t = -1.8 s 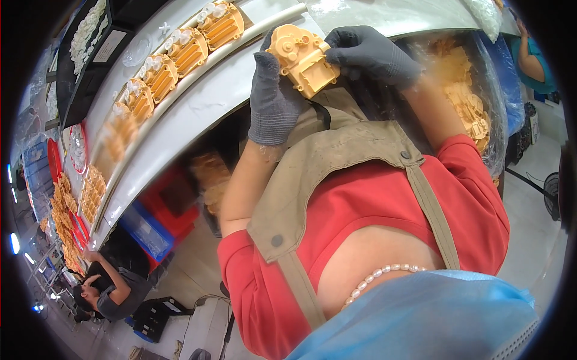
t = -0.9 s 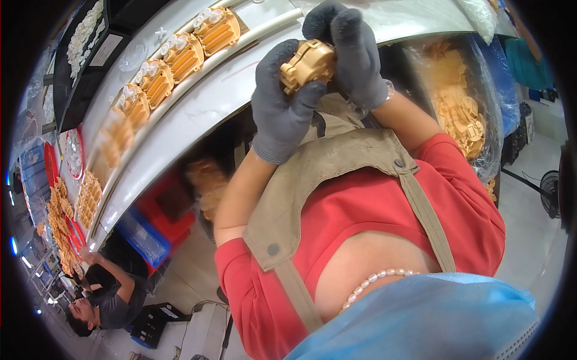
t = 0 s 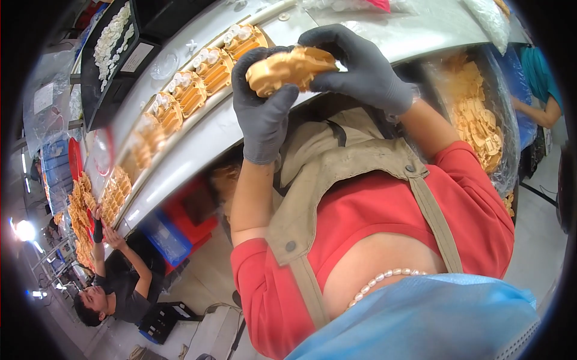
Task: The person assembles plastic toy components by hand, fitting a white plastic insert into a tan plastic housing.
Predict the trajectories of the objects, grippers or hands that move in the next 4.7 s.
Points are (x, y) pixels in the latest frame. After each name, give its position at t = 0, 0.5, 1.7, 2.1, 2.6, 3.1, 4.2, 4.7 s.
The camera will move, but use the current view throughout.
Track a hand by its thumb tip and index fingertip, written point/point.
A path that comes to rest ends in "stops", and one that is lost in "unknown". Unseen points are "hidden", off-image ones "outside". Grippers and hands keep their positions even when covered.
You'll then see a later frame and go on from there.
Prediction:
tan plastic gearbox assembly: (290, 70) (308, 64) hidden hidden hidden hidden hidden hidden
tan housing with white gears: (245, 40) (245, 40) (245, 40) (245, 43) (260, 33) (270, 21) (290, 36) (310, 70)
left hand: (294, 86)/(255, 50) (324, 90)/(271, 43) (277, 62)/(249, 41) (267, 58)/(245, 45) (276, 33)/(235, 18) (283, 30)/(237, 12) (273, 44)/(279, 36) (276, 65)/(293, 49)
right hand: (317, 79)/(304, 38) (335, 52)/(312, 37) outside (471, 33)/(472, 31) (435, 89)/(436, 78) (451, 93)/(457, 88) (457, 105)/(458, 94) (419, 56)/(401, 55)

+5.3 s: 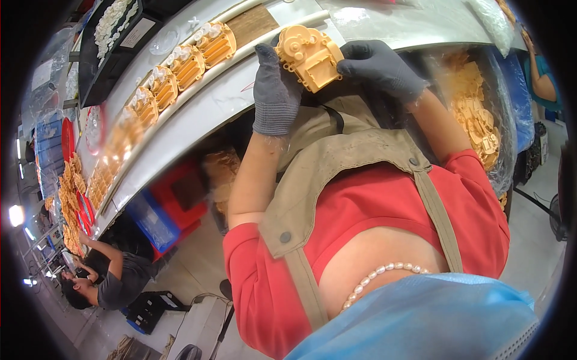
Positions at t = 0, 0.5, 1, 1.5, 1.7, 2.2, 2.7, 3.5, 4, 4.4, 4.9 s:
tan housing with white gears: (305, 63) (305, 56) (324, 62) (299, 47) (306, 55) (305, 58) (305, 50) (311, 80) (279, 41) (283, 41) (308, 53)
tan plastic housing cover: (309, 58) (309, 54) (327, 61) (300, 51) (306, 59) (305, 62) (306, 54) (323, 89) (283, 44) (287, 48) (315, 60)
left hand: (253, 46)/(292, 33) (311, 53)/(292, 32) (343, 67)/(321, 40) (300, 61)/(269, 26) (309, 70)/(290, 43) (305, 67)/(287, 46) (311, 63)/(279, 33) (330, 70)/(318, 44) (306, 44)/(261, 19) (314, 45)/(291, 26) (328, 63)/(306, 32)
right hand: (339, 64)/(336, 63) (332, 51)/(330, 47) (346, 1)/(331, 27) (317, 61)/(307, 22) (316, 66)/(308, 34) (312, 66)/(305, 38) (314, 56)/(308, 29) (365, 16)/(332, 39) outside outside/(305, 7) outside/(343, 18)

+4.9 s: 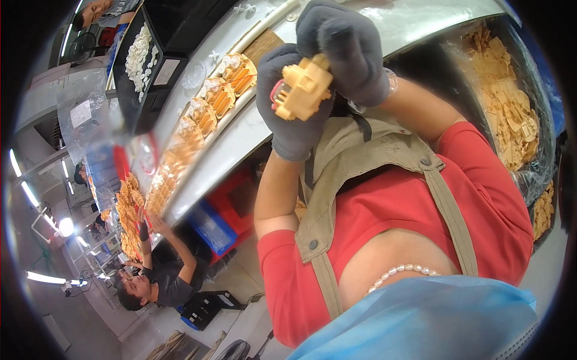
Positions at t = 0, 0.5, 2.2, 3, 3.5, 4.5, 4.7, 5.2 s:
tan housing with white gears: (298, 86) (286, 58) hidden hidden hidden hidden hidden hidden
tan plastic housing cover: (307, 91) (295, 58) hidden hidden hidden hidden hidden hidden
tan housing with white gears: (238, 73) (238, 73) (257, 57) (283, 31) (313, 55) (304, 88) (308, 85) (321, 84)
tan plastic housing cover: hidden hidden hidden hidden (507, 91) (313, 78) (316, 76) (329, 76)
left hand: (330, 82)/(299, 60) (317, 59)/(287, 44) (264, 49)/(232, 42) (274, 36)/(272, 33) (285, 51)/(293, 43) (288, 78)/(298, 59) (302, 76)/(299, 58) (338, 83)/(314, 59)
right hand: (339, 20)/(317, 45) outside/(292, 26) (485, 60)/(486, 54) (495, 80)/(493, 64) (504, 97)/(509, 88) (341, 80)/(346, 78) (345, 80)/(346, 78) (330, 40)/(323, 41)

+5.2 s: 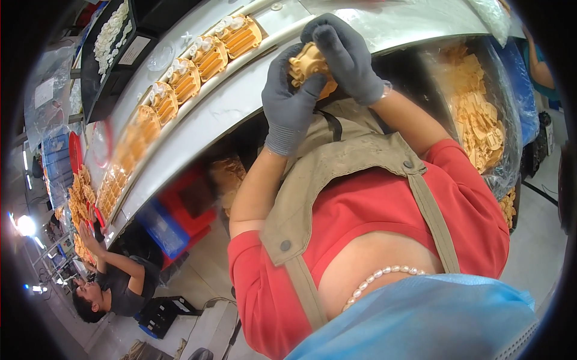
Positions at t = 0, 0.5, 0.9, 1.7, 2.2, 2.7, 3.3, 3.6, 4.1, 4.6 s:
tan housing with white gears: (309, 68) (300, 56) (278, 51) (291, 71) (289, 85) (288, 71) (289, 77) (292, 93) (309, 32) (317, 42)
tan plastic housing cover: (313, 66) (304, 54) (278, 56) (292, 74) (291, 89) (290, 74) (296, 82) (302, 100) (319, 35) (325, 45)
left hand: (322, 73)/(298, 46) (304, 62)/(283, 36) (290, 67)/(250, 37) (291, 79)/(273, 58) (295, 92)/(274, 70) (296, 79)/(276, 58) (324, 78)/(307, 52) (326, 65)/(305, 39) (330, 60)/(286, 16) (325, 60)/(303, 30)
right hand: (324, 28)/(312, 30) (333, 15)/(313, 21) (301, 63)/(300, 24) (302, 76)/(297, 48) (310, 92)/(294, 60) (301, 82)/(293, 55) (333, 33)/(310, 40) (353, 47)/(318, 55) outside (407, 12)/(330, 5)

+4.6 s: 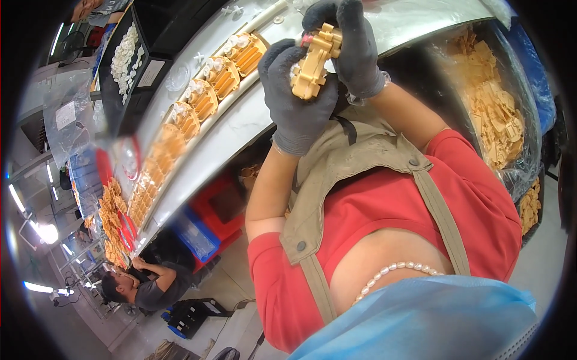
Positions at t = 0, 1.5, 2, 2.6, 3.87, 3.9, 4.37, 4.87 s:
tan housing with white gears: (312, 61) (267, 69) (290, 91) (296, 107) hidden hidden hidden hidden
tan plastic housing cover: (320, 63) (265, 61) (292, 96) (298, 109) hidden hidden hidden hidden
tan housing with white gears: (245, 53) (245, 53) (245, 53) (245, 53) (245, 53) (245, 53) (245, 53) (279, 27)
left hand: (326, 74)/(299, 51) (272, 83)/(250, 64) (287, 103)/(263, 86) (298, 113)/(284, 100) (271, 72)/(241, 63) (271, 73)/(240, 63) (268, 67)/(241, 56) (278, 44)/(263, 39)
right hand: (386, 18)/(317, 24) (291, 80)/(279, 40) (302, 103)/(288, 66) (308, 111)/(288, 89) outside outside (474, 80)/(475, 80) (449, 71)/(456, 66)

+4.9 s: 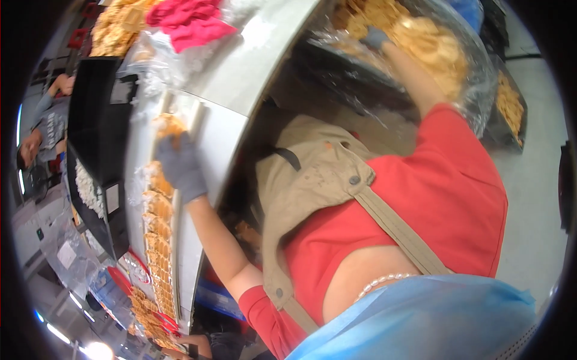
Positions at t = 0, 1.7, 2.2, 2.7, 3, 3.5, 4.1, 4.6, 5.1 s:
tan housing with white gears: (170, 129) (162, 156) (162, 156) (162, 156) (172, 135) (178, 121) (203, 172) (217, 185) (213, 184)
tan plastic housing cover: hidden (101, 270) (117, 169) (174, 94) (167, 105) (169, 97) (183, 152) (213, 184) (210, 185)
right hand: (357, 39)/(361, 29) (52, 235)/(40, 235) unknown

